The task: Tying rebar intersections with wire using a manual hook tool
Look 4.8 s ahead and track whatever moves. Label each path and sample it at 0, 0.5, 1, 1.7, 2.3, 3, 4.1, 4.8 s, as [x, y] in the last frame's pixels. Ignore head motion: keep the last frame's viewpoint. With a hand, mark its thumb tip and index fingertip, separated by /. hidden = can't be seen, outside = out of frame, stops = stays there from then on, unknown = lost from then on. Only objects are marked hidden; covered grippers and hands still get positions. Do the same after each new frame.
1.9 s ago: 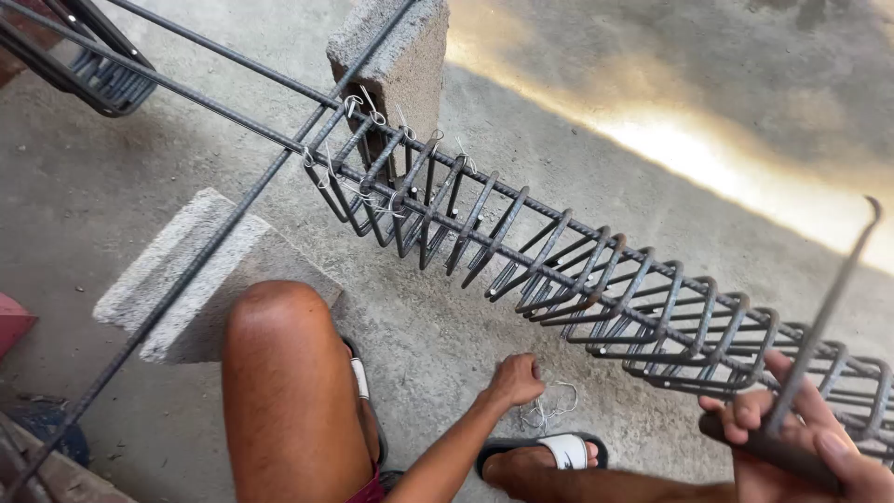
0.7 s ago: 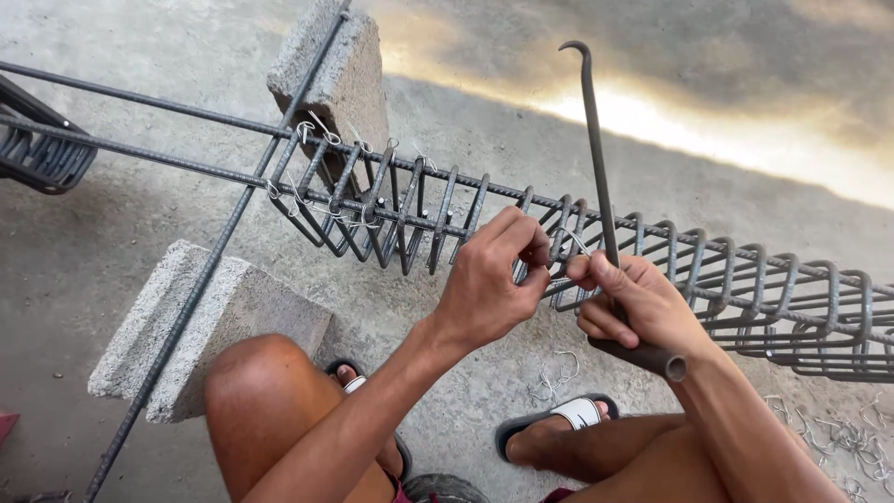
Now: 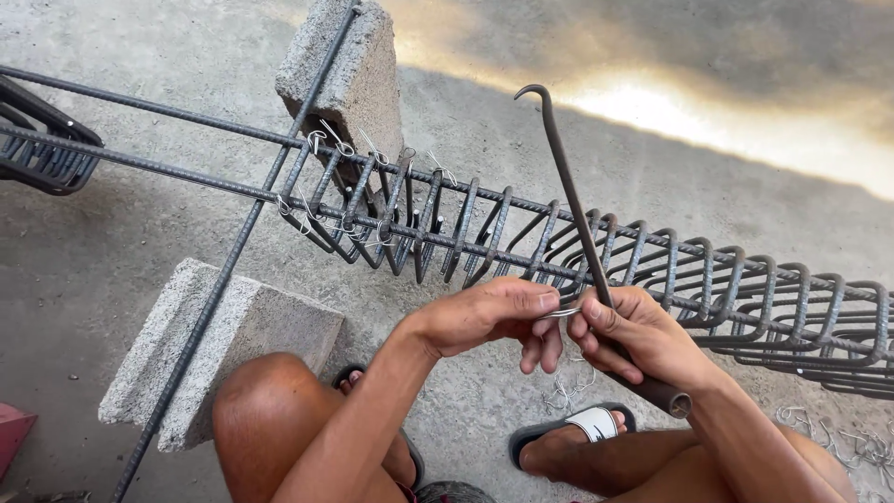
metal rebar tying hook: [590, 251] [568, 309] [553, 317] [552, 343] [562, 339] [574, 328] [552, 314] [557, 285]
piece of tie wire: [562, 313] [560, 369] [547, 378] [542, 380] [557, 386] [569, 373] [561, 359] [559, 339]
left hand: [552, 294]/[540, 332] [539, 354]/[515, 398] [533, 368]/[497, 396] [521, 374]/[484, 393] [542, 379]/[491, 394] [557, 370]/[509, 396] [550, 352]/[509, 387] [560, 331]/[529, 378]
right hand: [592, 301]/[581, 334] [590, 361]/[559, 414] [574, 373]/[579, 419] [562, 374]/[587, 414] [565, 391]/[604, 423] [589, 375]/[590, 377] [569, 356]/[587, 360] [568, 334]/[588, 328]

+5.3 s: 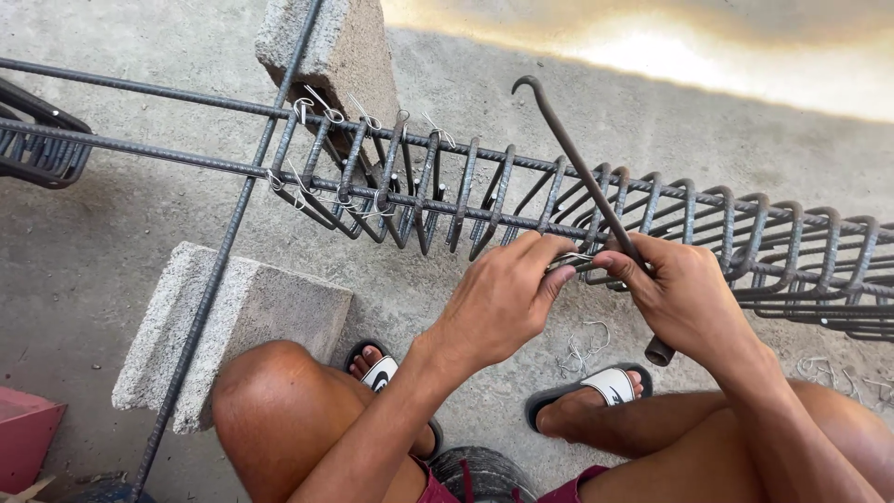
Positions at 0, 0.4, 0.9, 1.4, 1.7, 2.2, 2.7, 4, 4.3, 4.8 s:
metal rebar tying hook: [606, 212] [583, 237] [561, 259] [563, 251] [558, 250] [569, 267] [571, 260] [594, 263] [593, 248] [582, 258]
piece of tie wire: [576, 257] [572, 264] [571, 282] [563, 284] [559, 274] [567, 288] stops
left hand: [565, 272]/[566, 246] [551, 260]/[546, 255] [562, 274]/[529, 296] [569, 260]/[529, 302] [563, 252]/[515, 303] [567, 279]/[508, 310] [570, 265]/[526, 320] [559, 266]/[538, 326] [558, 258]/[548, 310] [572, 253]/[532, 312]
right hand: [600, 263]/[611, 271] [585, 283]/[602, 278] [579, 297]/[601, 297] [579, 299]/[596, 304] [575, 291]/[596, 293] [582, 300]/[601, 302] [590, 303]/[610, 305] [600, 305]/[625, 326] [603, 300]/[620, 327] [595, 281]/[623, 324]

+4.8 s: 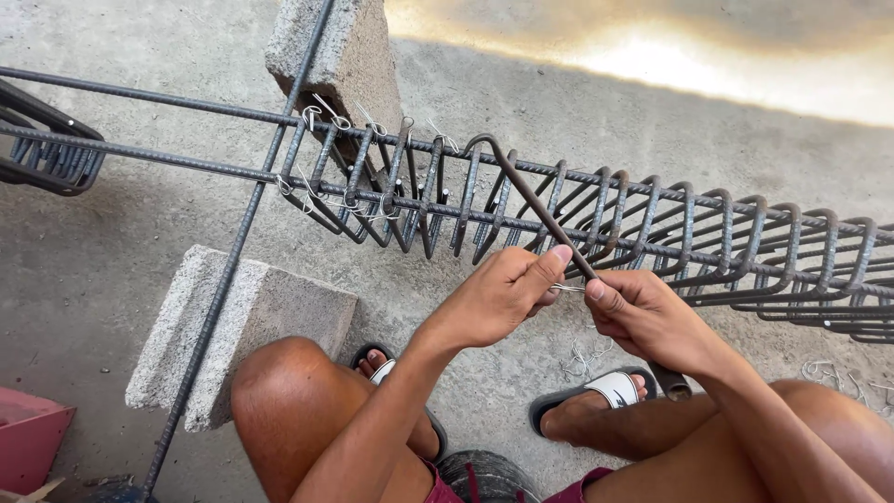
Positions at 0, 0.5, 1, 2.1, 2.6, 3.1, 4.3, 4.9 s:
metal rebar tying hook: [577, 257] [586, 253] [610, 220] [610, 222] [596, 219] [569, 240] [506, 222] [504, 220]
piece of tie wire: [566, 288] [577, 295] [560, 262] [549, 250] [516, 231] [430, 207] [406, 192] [409, 190]
left hand: [565, 249]/[528, 306] [579, 281]/[525, 344] [548, 227]/[507, 289] [536, 214]/[533, 267] [483, 187]/[481, 221] [402, 158]/[386, 208] [374, 141]/[378, 199] [376, 140]/[376, 198]
right hand: [590, 279]/[617, 321] [580, 300]/[609, 330] [604, 263]/[596, 295] [605, 263]/[600, 299] [597, 259]/[570, 283] [571, 274]/[554, 289] [506, 246]/[493, 272] [502, 244]/[490, 269]

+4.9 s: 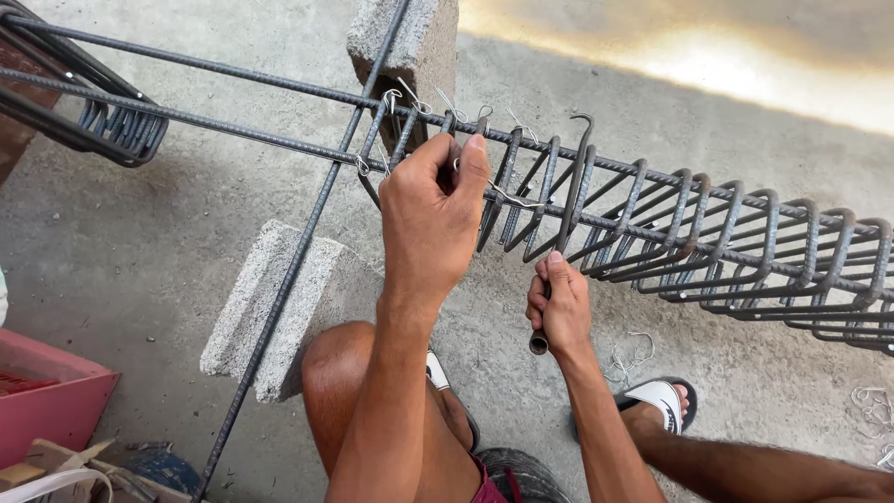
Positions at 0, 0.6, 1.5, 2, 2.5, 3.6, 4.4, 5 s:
metal rebar tying hook: [564, 231] [592, 234] [578, 241] [586, 239] [557, 239] [644, 241] [658, 246] [654, 244]
left hand: [477, 140]/[465, 200] [480, 140]/[468, 201] [489, 143]/[477, 204] [485, 145]/[471, 207] [483, 145]/[472, 206] [493, 148]/[473, 207] [503, 153]/[488, 210] [510, 156]/[489, 207]
right hand: [560, 255]/[545, 280] [586, 255]/[567, 280] [576, 260]/[559, 285] [581, 261]/[562, 285] [557, 263]/[543, 290] [645, 255]/[627, 279] [656, 260]/[639, 280] [648, 261]/[629, 286]

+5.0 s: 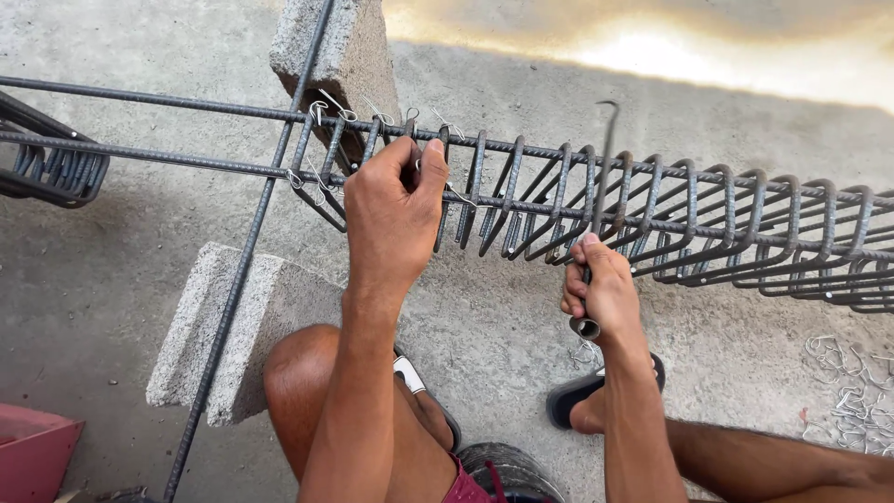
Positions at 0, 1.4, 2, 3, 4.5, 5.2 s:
metal rebar tying hook: [598, 217] [581, 223] [557, 220] [515, 215] [602, 226] [649, 227]
piece of tie wire: [451, 191] [456, 192] [434, 185] [437, 183] [446, 181] [454, 178]
left hand: [436, 146]/[426, 198] [439, 149]/[429, 202] [401, 136]/[402, 189] [414, 135]/[407, 188] [423, 138]/[420, 188] [433, 135]/[430, 183]
right hand: [595, 234]/[581, 260] [578, 244]/[565, 268] [555, 236]/[542, 258] [517, 227]/[508, 251] [601, 240]/[589, 263] [651, 236]/[636, 260]

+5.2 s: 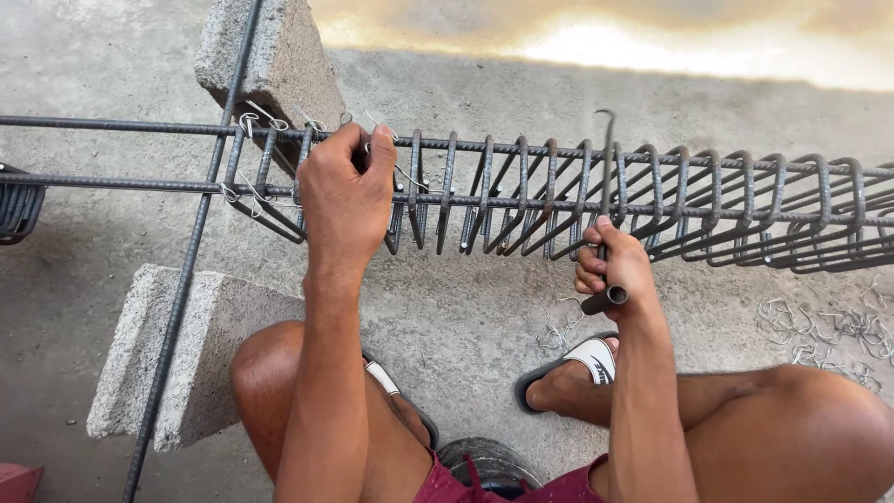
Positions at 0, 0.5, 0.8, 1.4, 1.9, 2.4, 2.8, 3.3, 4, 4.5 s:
metal rebar tying hook: [605, 205] [569, 210] [532, 214] [551, 206] [597, 202] [592, 249] [600, 275] [599, 144] [498, 153] [482, 166]
piece of tie wire: [404, 173] [404, 175] [401, 175] [399, 172] [406, 174] [511, 329] [486, 436] [482, 228] [453, 185] [435, 194]
left hand: [378, 133]/[381, 180] [381, 134]/[379, 180] [371, 133]/[379, 181] [376, 132]/[377, 181] [383, 132]/[382, 181] [472, 278]/[461, 326] [434, 407]/[432, 450] [441, 207]/[416, 268] [427, 150]/[428, 188] [362, 124]/[365, 126]
right hand: [608, 214]/[596, 239] [572, 226]/[562, 252] [532, 227]/[522, 249] [554, 220]/[542, 245] [599, 214]/[589, 238] [582, 286]/[573, 314] [591, 319]/[566, 332] [577, 223]/[550, 222] [491, 215]/[490, 208] [475, 226]/[476, 233]

